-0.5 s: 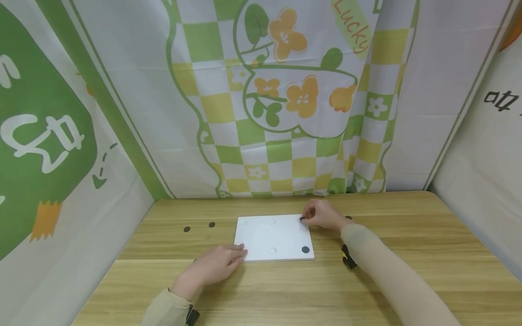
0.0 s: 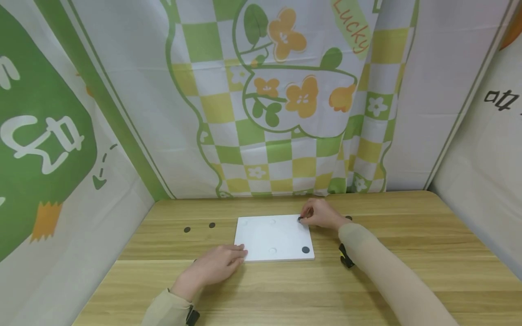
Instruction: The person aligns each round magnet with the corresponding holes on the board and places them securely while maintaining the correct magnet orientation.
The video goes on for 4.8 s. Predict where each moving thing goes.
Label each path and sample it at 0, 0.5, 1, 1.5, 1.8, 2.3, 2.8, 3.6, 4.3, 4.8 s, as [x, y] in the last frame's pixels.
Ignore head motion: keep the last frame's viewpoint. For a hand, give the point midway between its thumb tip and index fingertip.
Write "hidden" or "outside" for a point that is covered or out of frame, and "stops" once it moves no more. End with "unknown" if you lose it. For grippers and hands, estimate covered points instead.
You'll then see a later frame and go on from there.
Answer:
right hand: [293, 218] [293, 219] [292, 219] [292, 218] [292, 218] [293, 218] [296, 218] [307, 221] [315, 221] [319, 220]

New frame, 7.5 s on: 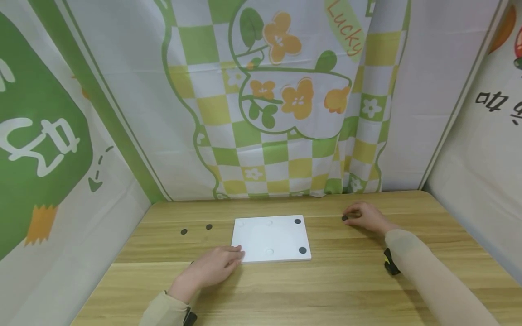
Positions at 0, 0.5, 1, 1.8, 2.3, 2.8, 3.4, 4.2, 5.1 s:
black round magnet: [345, 218] [344, 218] [344, 218] [343, 218] [343, 217] [343, 217] [341, 217] [328, 217] [316, 218]
right hand: [334, 217] [335, 217] [335, 217] [334, 217] [335, 216] [335, 216] [333, 217] [320, 217] [308, 218]

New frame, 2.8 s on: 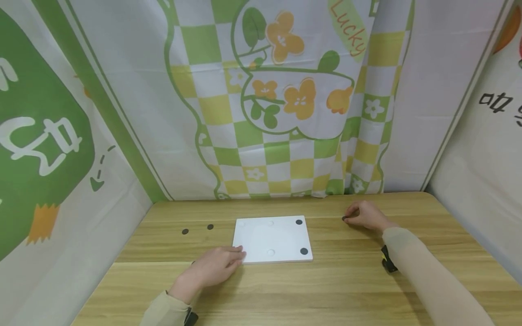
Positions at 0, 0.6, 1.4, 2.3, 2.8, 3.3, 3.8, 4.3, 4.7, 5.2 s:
black round magnet: [344, 218] [343, 218] [330, 218] [317, 218] [311, 218] [304, 219] [299, 220] [294, 221] [291, 219] [285, 220]
right hand: [337, 217] [335, 218] [322, 217] [309, 219] [303, 219] [296, 219] [292, 219] [287, 220] [284, 220] [278, 221]

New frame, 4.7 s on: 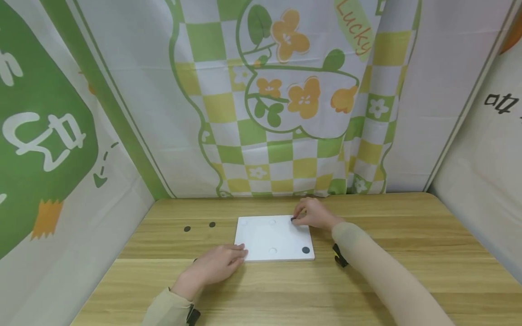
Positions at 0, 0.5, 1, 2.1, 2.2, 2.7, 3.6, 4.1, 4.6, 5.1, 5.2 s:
black round magnet: [293, 218] [287, 219] [281, 219] [273, 220] stops
right hand: [286, 219] [281, 220] [275, 219] [267, 219] [267, 219] [266, 220] [265, 220] [265, 220] [267, 220] stops

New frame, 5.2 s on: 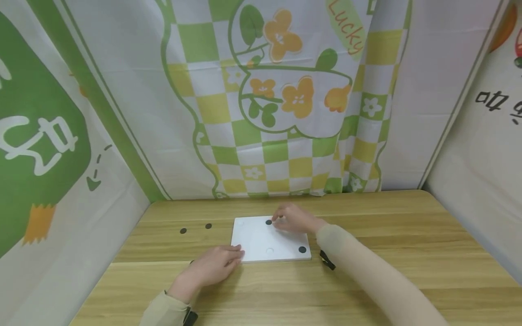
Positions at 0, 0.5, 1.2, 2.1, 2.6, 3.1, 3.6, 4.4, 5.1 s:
right hand: [266, 222] [272, 224] [279, 233] [284, 247] [286, 254] stops

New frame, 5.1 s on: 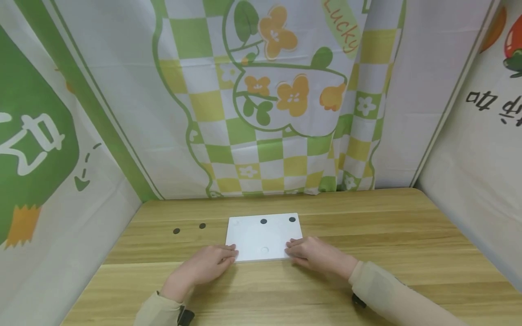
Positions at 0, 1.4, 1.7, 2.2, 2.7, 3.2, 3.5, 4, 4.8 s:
left hand: [230, 253] [209, 252] [202, 252] [193, 249] [188, 254] [185, 257] [185, 259] stops

